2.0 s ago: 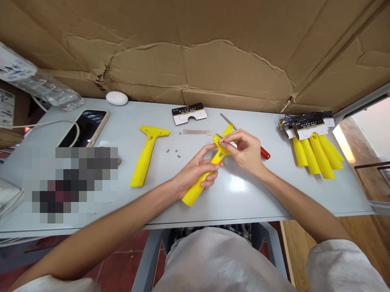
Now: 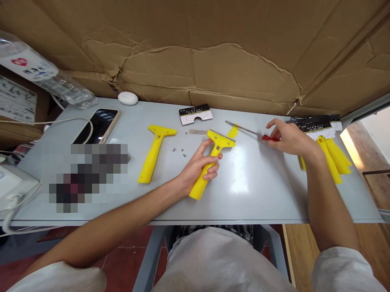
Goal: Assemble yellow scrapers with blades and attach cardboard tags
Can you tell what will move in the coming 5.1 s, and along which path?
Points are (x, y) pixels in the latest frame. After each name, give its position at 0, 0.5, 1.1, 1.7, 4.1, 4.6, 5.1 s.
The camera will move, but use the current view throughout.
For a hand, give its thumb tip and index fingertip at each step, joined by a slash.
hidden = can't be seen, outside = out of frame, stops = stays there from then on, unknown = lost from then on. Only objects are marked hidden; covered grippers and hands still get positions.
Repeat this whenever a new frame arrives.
red-handled screwdriver: (263, 137) (280, 124) (280, 125) (279, 126) (276, 118) stops
right hand: (268, 142)/(266, 130) (286, 122)/(309, 107) (285, 122)/(308, 108) (282, 124)/(307, 110) (279, 132)/(288, 94) unknown

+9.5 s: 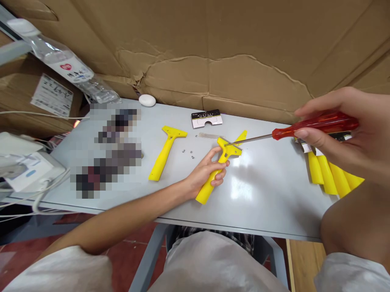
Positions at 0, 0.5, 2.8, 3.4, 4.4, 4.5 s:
red-handled screwdriver: (286, 132) (288, 132) (286, 139) (280, 138) (275, 140) (277, 142)
right hand: (296, 137)/(297, 119) (295, 141)/(294, 125) (293, 150)/(297, 125) (289, 142)/(291, 128) (275, 150)/(297, 137) (273, 149)/(298, 138)

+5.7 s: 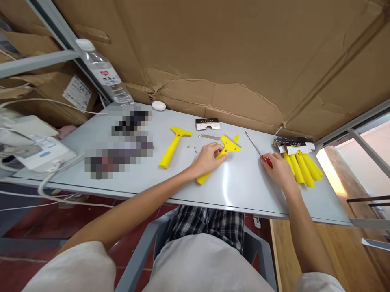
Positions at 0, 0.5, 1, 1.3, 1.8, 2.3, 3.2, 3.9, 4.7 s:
yellow scraper: (215, 161) (222, 164) (221, 156) (221, 156) (221, 156) (221, 156) (221, 156) (225, 156) (226, 156)
red-handled screwdriver: (261, 155) (251, 154) stops
black and white cardboard tag: (208, 123) (208, 123) (209, 124) (209, 123) (209, 123) (211, 119) (234, 165) (222, 188) (224, 172)
left hand: (226, 154)/(222, 156) (229, 154)/(224, 150) (201, 127)/(203, 123) (199, 127)/(200, 127) (198, 125)/(200, 127) (197, 118)/(200, 115) (218, 168)/(226, 162) (216, 164)/(226, 163) (220, 159)/(226, 155)
right hand: (264, 161)/(264, 158) (235, 172)/(232, 163) (238, 166)/(236, 161) (232, 163)/(229, 155) (234, 156)/(232, 151) (239, 154)/(236, 151) (243, 179)/(243, 170) (237, 194)/(234, 186) (235, 179)/(236, 178)

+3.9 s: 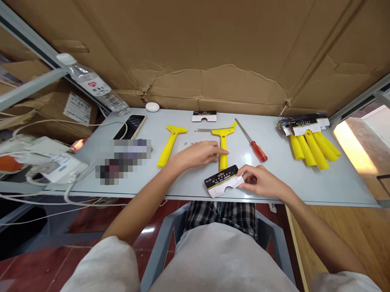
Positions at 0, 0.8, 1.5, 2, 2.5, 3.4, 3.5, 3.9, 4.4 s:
yellow scraper: (224, 148) (225, 148) (225, 149) (221, 147) (224, 149) (228, 163) (228, 164) (229, 165) (228, 160)
black and white cardboard tag: (224, 181) (223, 164) (221, 163) (222, 159) (227, 159) (224, 146) (222, 142) (226, 145) (224, 139)
left hand: (216, 157)/(227, 155) (219, 152)/(226, 147) (217, 152)/(223, 151) (217, 146)/(222, 145) (226, 172)/(233, 164) (220, 155)/(227, 148) (218, 152)/(224, 144) (222, 151)/(224, 142) (217, 149)/(221, 136)
right hand: (239, 186)/(236, 178) (236, 171)/(237, 170) (234, 170)/(232, 164) (237, 168)/(234, 162) (231, 169)/(233, 172) (234, 182)/(233, 174) (235, 185)/(232, 177) (235, 187)/(231, 179) (238, 174)/(235, 164)

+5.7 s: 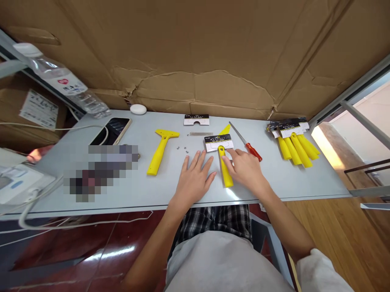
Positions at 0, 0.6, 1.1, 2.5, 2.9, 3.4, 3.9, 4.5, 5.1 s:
yellow scraper: (224, 164) (263, 146) (300, 142) (303, 144) stops
red-handled screwdriver: (247, 145) (247, 145) (247, 145) (241, 142) (248, 140) (248, 137) (245, 140) (240, 143) (246, 142)
black and white cardboard tag: (218, 143) (252, 120) (292, 128) (295, 126) stops
yellow scraper: (160, 152) (160, 152) (160, 152) (171, 150) (213, 164) stops
left hand: (213, 172)/(214, 158) (212, 173)/(214, 158) (212, 172)/(212, 159) (174, 163)/(177, 149) (216, 179)/(219, 167) (185, 126)/(184, 124) (186, 141)/(189, 140) (190, 145)/(193, 140) (189, 146)/(188, 139)
right hand: (224, 157)/(228, 155) (256, 138)/(252, 124) (291, 136)/(292, 129) (242, 145)/(236, 141) (246, 141)/(243, 136) (247, 139)/(246, 134) (244, 140)/(246, 130) (239, 140)/(238, 132) (248, 142)/(248, 138)

